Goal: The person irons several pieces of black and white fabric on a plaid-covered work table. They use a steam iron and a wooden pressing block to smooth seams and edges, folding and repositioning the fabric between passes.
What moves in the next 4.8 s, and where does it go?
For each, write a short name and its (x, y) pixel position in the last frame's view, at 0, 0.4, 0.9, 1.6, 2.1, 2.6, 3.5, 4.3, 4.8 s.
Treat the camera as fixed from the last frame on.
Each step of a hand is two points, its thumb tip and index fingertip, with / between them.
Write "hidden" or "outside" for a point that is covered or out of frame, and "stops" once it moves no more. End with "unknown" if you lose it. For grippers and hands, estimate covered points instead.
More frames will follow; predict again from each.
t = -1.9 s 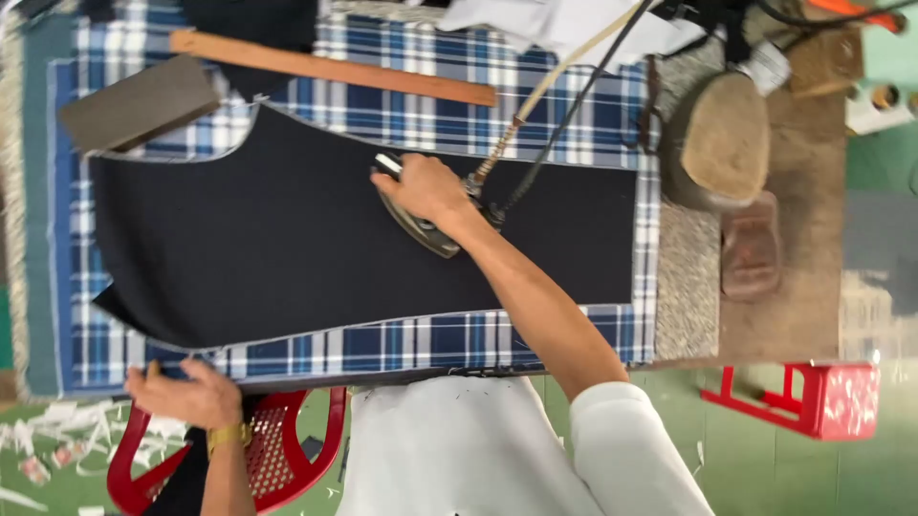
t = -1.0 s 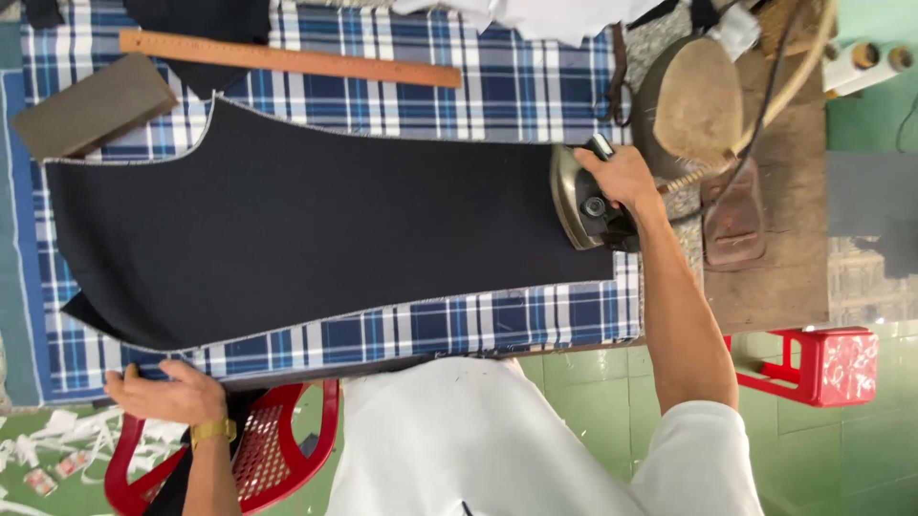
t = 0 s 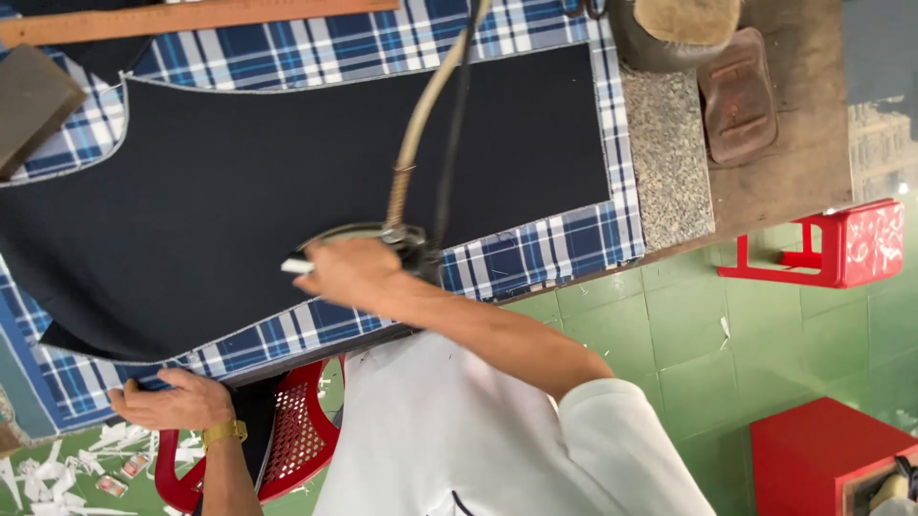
steam iron: (366, 255) (563, 166) (593, 155) (493, 189) (259, 259) (149, 145) (525, 95) (430, 147) (140, 206)
left hand: (154, 374)/(127, 381) (156, 376)/(120, 386) (471, 265)/(460, 242) (354, 358)/(354, 364) (338, 429)/(340, 456) (315, 455)/(324, 457) (140, 377)/(111, 404) (154, 376)/(119, 403) (154, 377)/(117, 407)
right hand: (298, 280)/(324, 271) (534, 128)/(558, 139) (553, 125)/(578, 134) (439, 200)/(452, 181) (179, 311)/(212, 269) (33, 129)/(83, 128) (489, 30)/(519, 60) (369, 136)/(406, 119) (45, 237)/(92, 203)

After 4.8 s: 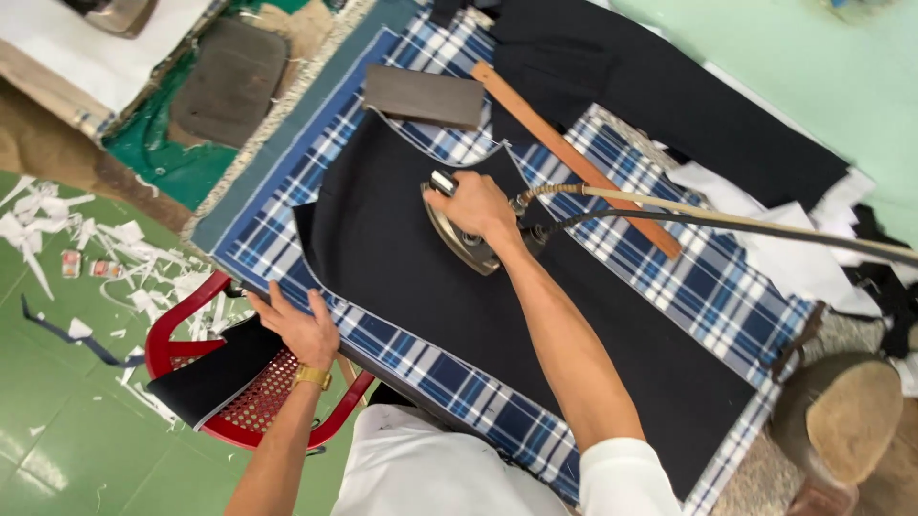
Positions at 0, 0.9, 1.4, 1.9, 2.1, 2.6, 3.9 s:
steam iron: (473, 226) (530, 237) (717, 401) (732, 435) (656, 399) (448, 297) (671, 469)
left hand: (314, 290)/(272, 282) (316, 292)/(276, 282) (314, 288)/(273, 279) (313, 290)/(270, 279) (311, 288)/(272, 281) (310, 294)/(268, 285) (264, 328)/(274, 310)
right hand: (423, 195)/(447, 194) (510, 185)/(523, 208) (737, 348)/(731, 373) (743, 385)/(759, 446) (649, 354)/(661, 363) (399, 276)/(427, 275) (675, 433)/(680, 452)

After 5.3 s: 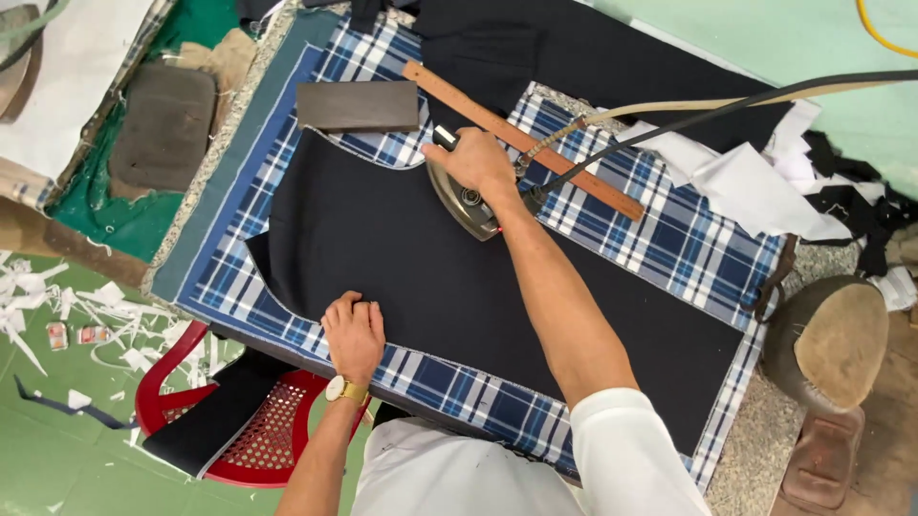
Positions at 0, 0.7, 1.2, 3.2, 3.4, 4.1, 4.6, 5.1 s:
steam iron: (473, 189) (631, 325) (760, 395) outside (878, 498) (861, 474) stops
right hand: (420, 146)/(452, 152) (625, 276)/(630, 289) (781, 345)/(786, 393) (862, 474)/outside (906, 459)/(901, 505) (750, 450)/(751, 437) (683, 437)/(684, 426) (662, 442)/(676, 425)

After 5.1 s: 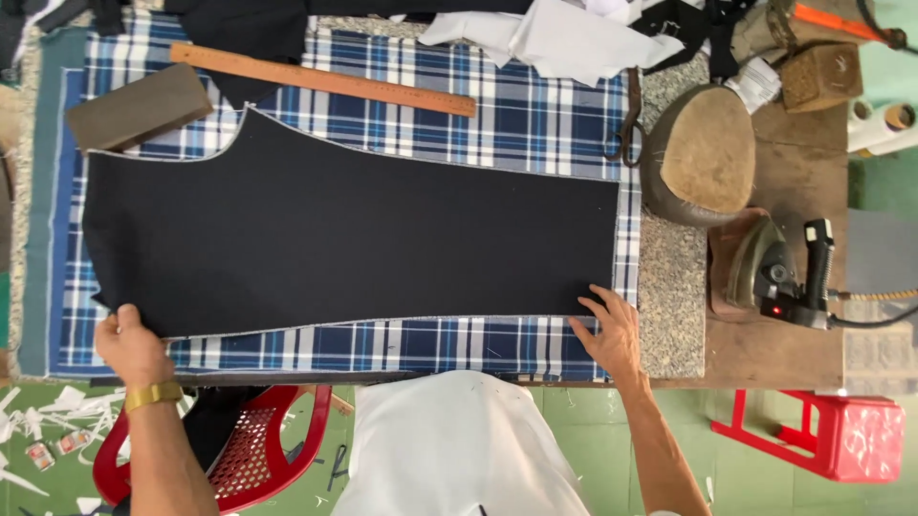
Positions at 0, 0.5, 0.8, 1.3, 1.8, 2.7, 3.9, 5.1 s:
black trouser fabric panel: (351, 236) (347, 233) (355, 219) (353, 230) (350, 272) (371, 248) (348, 245) (460, 389)
left hand: (129, 309)/(135, 319) (121, 295)/(87, 296) (117, 281)/(107, 254) (103, 299)/(103, 282) (84, 301)/(80, 288) (129, 201)/(116, 199) (351, 297)/(380, 296) (368, 507)/(368, 497)
right hand: (571, 319)/(579, 299) (570, 319)/(579, 300) (557, 317)/(565, 294) (603, 320)/(594, 308) (608, 320)/(609, 316) (602, 254)/(622, 278) (551, 290)/(554, 294) (583, 268)/(573, 253)

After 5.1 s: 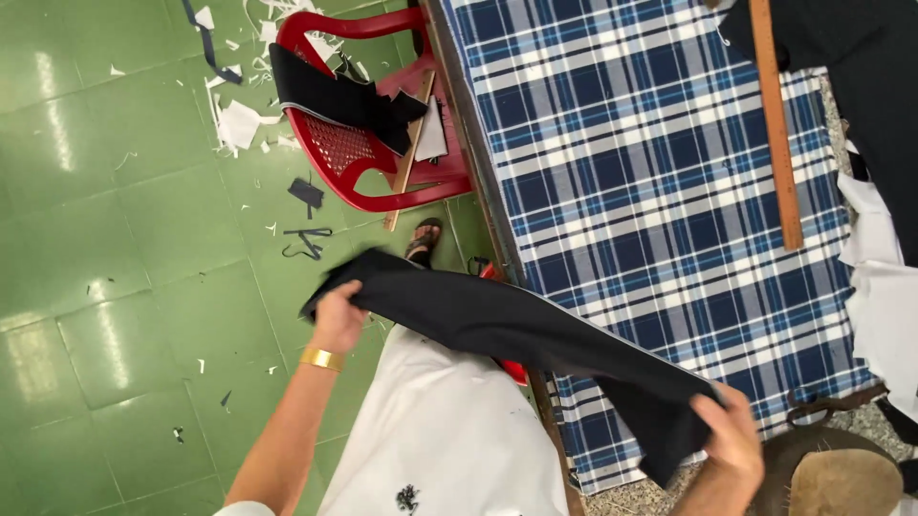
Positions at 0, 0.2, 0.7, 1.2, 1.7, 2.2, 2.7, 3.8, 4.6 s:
black trouser fabric panel: (509, 327) (451, 282) (310, 85) (368, 144) (381, 169) (361, 205) (304, 118) (336, 123) (344, 147)
left hand: (361, 278)/(361, 274) (296, 236)/(300, 237) (113, 70)/(114, 53) (201, 66)/(202, 63) (221, 76)/(208, 79) (205, 150)/(193, 162) (169, 138)/(175, 138) (287, 63)/(275, 45) (296, 111)/(288, 104)
right hand: (699, 408)/(707, 392) (586, 336)/(584, 339) (462, 126)/(477, 155) (515, 182)/(504, 206) (538, 231)/(526, 250) (490, 215)/(483, 232) (418, 97)/(417, 98) (463, 255)/(460, 250) (464, 246)/(462, 243)

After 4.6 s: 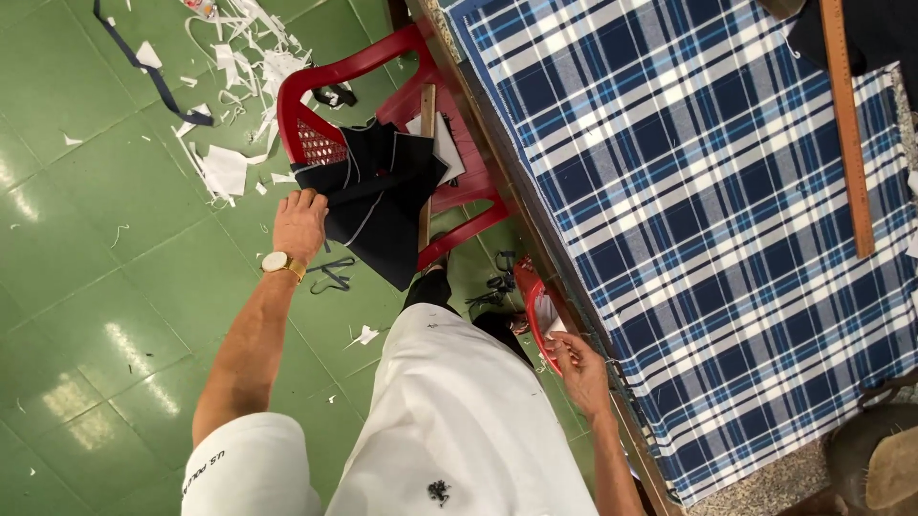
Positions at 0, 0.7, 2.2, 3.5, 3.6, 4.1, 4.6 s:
black trouser fabric panel: (344, 175) (352, 151) (774, 295) (711, 310) (711, 315) outside (764, 291)
left hand: (330, 210)/(321, 206) (316, 163)/(312, 160) (677, 306)/(679, 277) (691, 138)/(696, 132) (700, 139)/(712, 131) outside/(722, 15) (630, 101)/(653, 92)
right hand: (557, 344)/(551, 335) (575, 359)/(568, 348) outside (775, 460)/(797, 441) (767, 437)/(790, 418) outside (782, 472)/(791, 461)

